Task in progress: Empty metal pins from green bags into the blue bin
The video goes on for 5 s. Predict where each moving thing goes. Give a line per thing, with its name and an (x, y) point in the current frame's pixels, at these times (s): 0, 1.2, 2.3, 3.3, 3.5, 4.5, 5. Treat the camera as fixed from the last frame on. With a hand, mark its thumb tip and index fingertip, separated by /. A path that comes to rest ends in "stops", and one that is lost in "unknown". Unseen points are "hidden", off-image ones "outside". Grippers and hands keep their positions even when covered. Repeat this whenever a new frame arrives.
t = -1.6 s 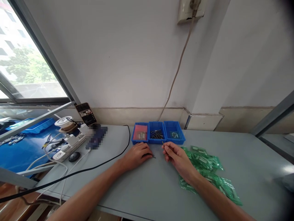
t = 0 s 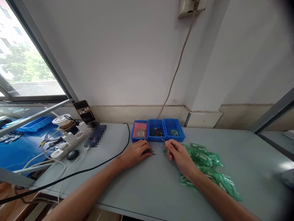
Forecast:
thin metal pin: (164, 141) (154, 154) (161, 148) (159, 142) (160, 141) (158, 147) (161, 143)
right hand: (166, 140)/(169, 150) (158, 153)/(157, 157) (163, 148)/(163, 151) (162, 144)/(159, 144) (163, 142)/(160, 142) (162, 148)/(160, 150) (163, 144)/(162, 146)

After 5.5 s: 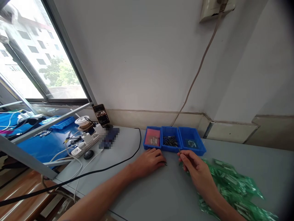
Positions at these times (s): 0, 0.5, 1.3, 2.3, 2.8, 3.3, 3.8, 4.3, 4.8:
thin metal pin: (179, 150) (183, 150) (180, 150) (178, 151) (177, 147) (168, 166) stops
left hand: (165, 165)/(165, 162) (165, 165)/(165, 162) (165, 165)/(165, 163) (167, 167)/(167, 166) (169, 169)/(170, 168) (168, 168)/(164, 165) (167, 169)/(167, 167) stops
right hand: (181, 154)/(179, 155) (184, 152)/(182, 152) (184, 152)/(180, 155) (181, 152)/(182, 161) (180, 147)/(178, 149) (171, 167)/(169, 167) (173, 167)/(172, 171) stops

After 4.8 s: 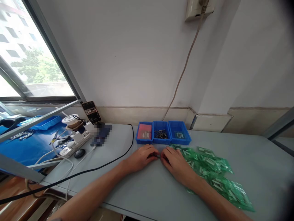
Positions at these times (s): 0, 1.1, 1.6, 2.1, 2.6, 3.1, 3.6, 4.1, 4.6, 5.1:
thin metal pin: (159, 155) (164, 145) (167, 142) (168, 142) (167, 142) (167, 144) (166, 142) (167, 144) (168, 145) (165, 145)
right hand: (164, 157)/(164, 161) (168, 147)/(166, 147) (169, 144)/(166, 146) (169, 144)/(167, 146) (169, 144)/(168, 147) (167, 145)/(168, 147) (169, 144)/(166, 146) (167, 146)/(168, 147) (169, 142)/(172, 153) (166, 146)/(167, 149)

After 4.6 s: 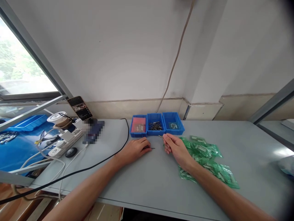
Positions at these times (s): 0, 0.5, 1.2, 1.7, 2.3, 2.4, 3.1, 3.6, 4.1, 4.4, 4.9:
thin metal pin: (161, 136) (159, 136) (158, 137) (158, 138) (162, 135) (159, 138) (161, 132) (159, 138) (156, 144) (160, 140) (157, 139)
small bunch of metal pins: (153, 148) (152, 149) (152, 149) (152, 148) (152, 149) (152, 148) (158, 151) (152, 149) hidden hidden hidden
right hand: (163, 133)/(166, 144) (160, 138)/(161, 140) (160, 137)/(158, 140) (160, 138)/(160, 142) (164, 134)/(166, 142) (161, 138)/(163, 142) (162, 132)/(164, 140) (157, 150)/(157, 152) (162, 144)/(160, 147) (164, 140)/(158, 141) (161, 139)/(156, 137)

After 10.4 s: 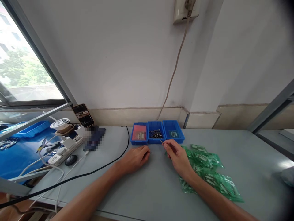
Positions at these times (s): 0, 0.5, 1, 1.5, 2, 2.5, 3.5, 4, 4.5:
thin metal pin: (162, 142) (163, 142) (161, 143) (164, 141) (163, 140) (164, 140) (158, 145) (153, 153) (162, 144)
right hand: (164, 143)/(163, 146) (165, 143)/(163, 146) (164, 144)/(163, 146) (165, 142)/(164, 145) (165, 142)/(166, 149) (164, 139)/(165, 146) (157, 146)/(158, 148) (156, 153)/(155, 156) (164, 145)/(164, 148)

